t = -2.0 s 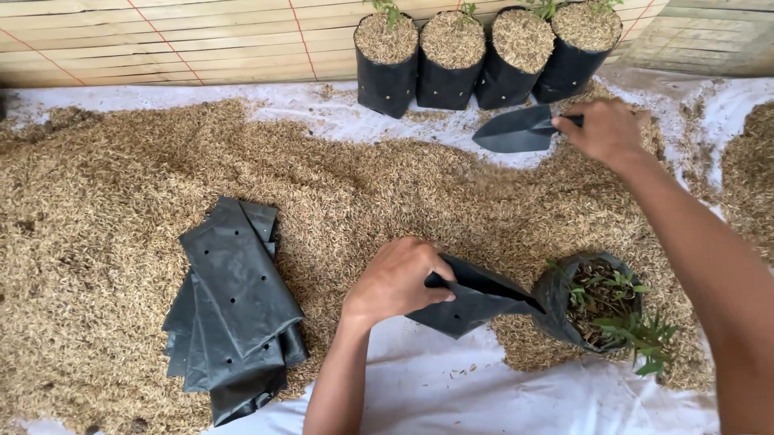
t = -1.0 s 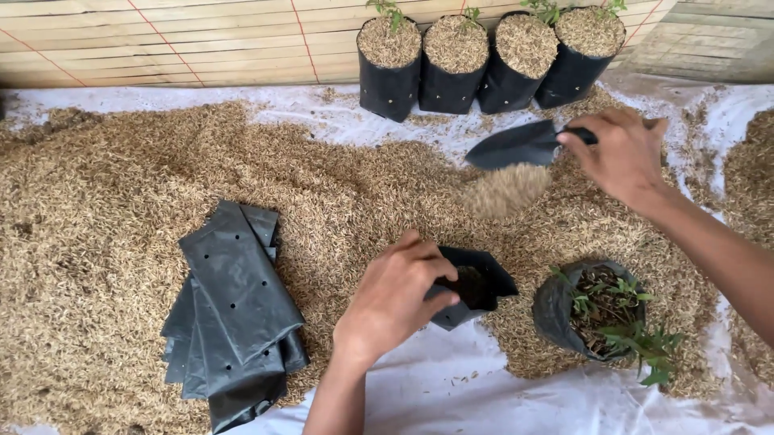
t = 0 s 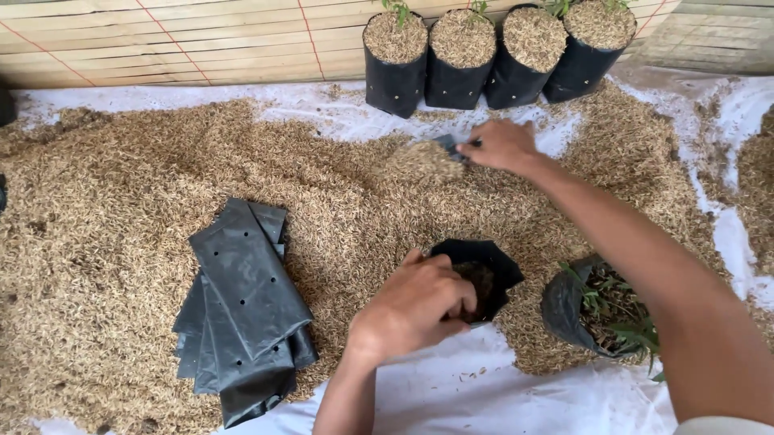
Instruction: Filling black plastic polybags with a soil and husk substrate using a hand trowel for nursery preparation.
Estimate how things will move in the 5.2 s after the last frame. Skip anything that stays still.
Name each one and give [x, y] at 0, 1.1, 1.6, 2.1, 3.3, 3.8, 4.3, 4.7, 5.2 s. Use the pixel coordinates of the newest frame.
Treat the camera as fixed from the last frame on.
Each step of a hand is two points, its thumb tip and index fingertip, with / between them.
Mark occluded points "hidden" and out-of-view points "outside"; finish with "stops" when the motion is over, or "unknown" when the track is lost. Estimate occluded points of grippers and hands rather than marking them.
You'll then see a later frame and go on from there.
dark hand trowel: [450, 149] [540, 154] [547, 200] [494, 222] [453, 145] [511, 200] [503, 269] [499, 279] [500, 301]
open black polybag: [476, 280] [463, 285] [463, 284] [461, 292] [461, 285] [461, 288] [458, 295] [461, 291] [463, 285]
left hand: [460, 332]/[462, 321] [420, 264]/[420, 266] [427, 256]/[422, 257] [412, 255]/[410, 266] [419, 258]/[414, 254] [415, 252]/[416, 258] [414, 248]/[414, 256] [415, 251]/[417, 257] [427, 253]/[435, 237]
right hand: [458, 150]/[465, 147] [547, 149]/[583, 160] [563, 191]/[569, 179] [508, 204]/[538, 182] [466, 143]/[484, 140] [526, 197]/[540, 182] [558, 286]/[553, 250] [540, 284]/[531, 264] [516, 321]/[535, 278]

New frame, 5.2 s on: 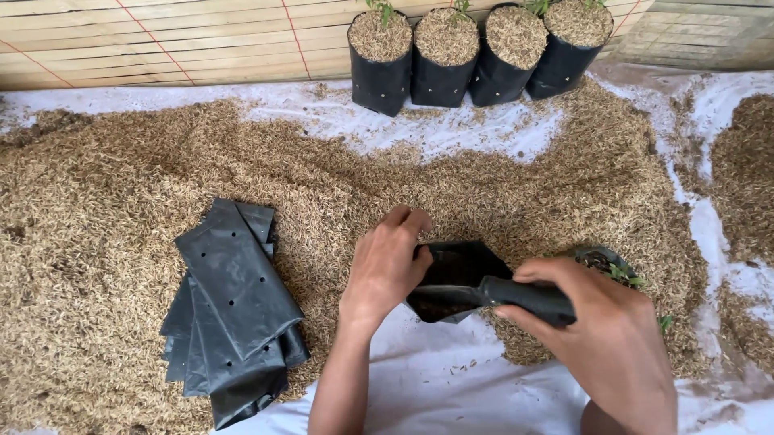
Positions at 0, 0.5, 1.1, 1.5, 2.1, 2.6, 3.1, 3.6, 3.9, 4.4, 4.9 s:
dark hand trowel: [490, 294] [504, 269] [505, 256] [484, 244] [469, 256] [492, 267] [487, 295] [486, 286] [500, 275] [499, 253] [491, 249]
open black polybag: [453, 280] [447, 281] [448, 282] [446, 279] [441, 270] [446, 275] [446, 278] [450, 283] [452, 287] [456, 277] [445, 269]
left hand: [417, 250]/[425, 234] [410, 250]/[414, 248] [413, 245]/[420, 241] [413, 235]/[420, 233] [419, 232]/[422, 230] [405, 237]/[423, 216] [403, 233]/[418, 223] [435, 247]/[459, 234] [441, 250]/[465, 236] [432, 244]/[460, 214] [412, 225]/[424, 212]
right hand: [505, 313]/[523, 270] [507, 275]/[543, 244] [507, 273]/[544, 246] [495, 258]/[521, 230] [472, 277]/[489, 248] [495, 286]/[521, 255] [492, 309]/[512, 277] [492, 296]/[510, 278] [505, 267]/[536, 256] [500, 259]/[532, 258] [495, 265]/[511, 237]

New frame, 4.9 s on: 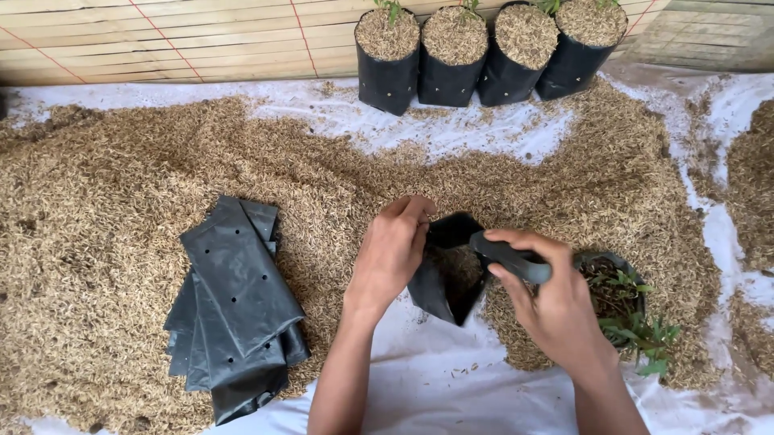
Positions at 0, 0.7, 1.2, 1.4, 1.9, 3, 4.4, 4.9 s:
dark hand trowel: [496, 253] [509, 271] [497, 263] [565, 262] [627, 140] [530, 153] [490, 150] [490, 160]
open black polybag: [449, 271] [462, 274] [456, 268] [461, 272] stops
left hand: [417, 226]/[429, 213] [440, 287]/[449, 264] [416, 283]/[425, 264] [429, 299]/[435, 275] [439, 300]/[442, 297] [433, 314]/[436, 296] [420, 301]/[425, 301] [419, 301]/[426, 299]
right hand: [499, 268]/[517, 241] [520, 275]/[545, 256] [495, 274]/[523, 242] [582, 255]/[671, 234] [692, 112]/[740, 101] [588, 131]/[604, 122] [534, 163]/[518, 154] [501, 158]/[503, 156]

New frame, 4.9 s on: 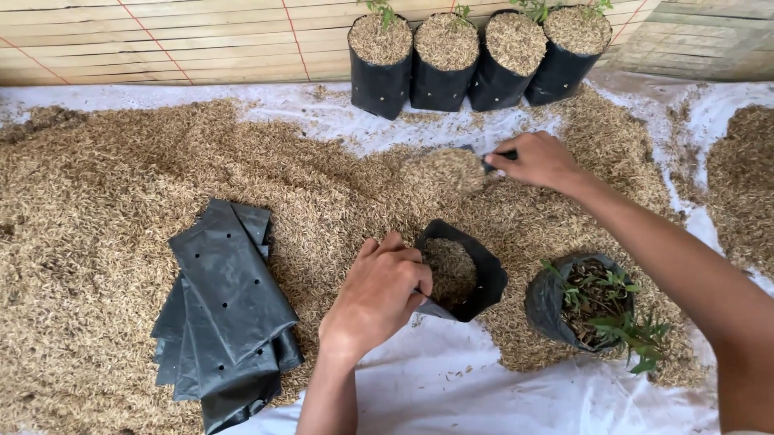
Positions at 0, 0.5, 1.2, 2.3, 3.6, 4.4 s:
dark hand trowel: [481, 163] [532, 190] [497, 219] [485, 178] [500, 275] [533, 172]
left hand: [415, 302]/[422, 299] [423, 298]/[418, 303] [427, 299]/[420, 302] [415, 313]/[419, 310] [436, 261]/[424, 235] [429, 250]/[442, 247]
right hand: [492, 160]/[494, 159] [553, 183]/[557, 169] [530, 208]/[536, 183] [503, 178]/[511, 175] [528, 273]/[548, 265] [513, 236]/[506, 191]

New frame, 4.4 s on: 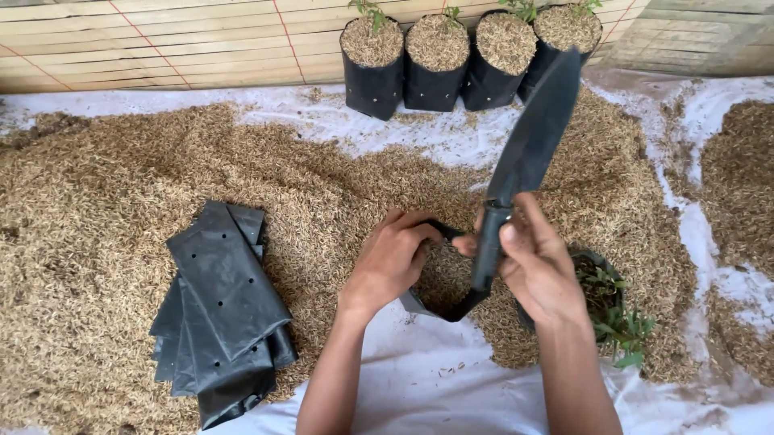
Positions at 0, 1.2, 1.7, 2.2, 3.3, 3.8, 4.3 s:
dark hand trowel: [520, 169] [498, 250] [461, 271] [449, 285] [468, 263] [498, 267] [482, 252]
open black polybag: [444, 275] [445, 279] [439, 278] [430, 269] [442, 273] [448, 271] [451, 270]
left hand: [422, 247]/[436, 244] [426, 238]/[443, 230] [415, 238]/[440, 226] [398, 242]/[408, 221] [415, 313]/[422, 308] [416, 309]/[419, 307] [421, 306]/[423, 305]
right hand: [501, 232]/[495, 188] [472, 244]/[471, 238] [451, 265]/[445, 263] [442, 278]/[430, 277] [456, 264]/[454, 266] [492, 264]/[492, 268] [479, 248]/[475, 249]

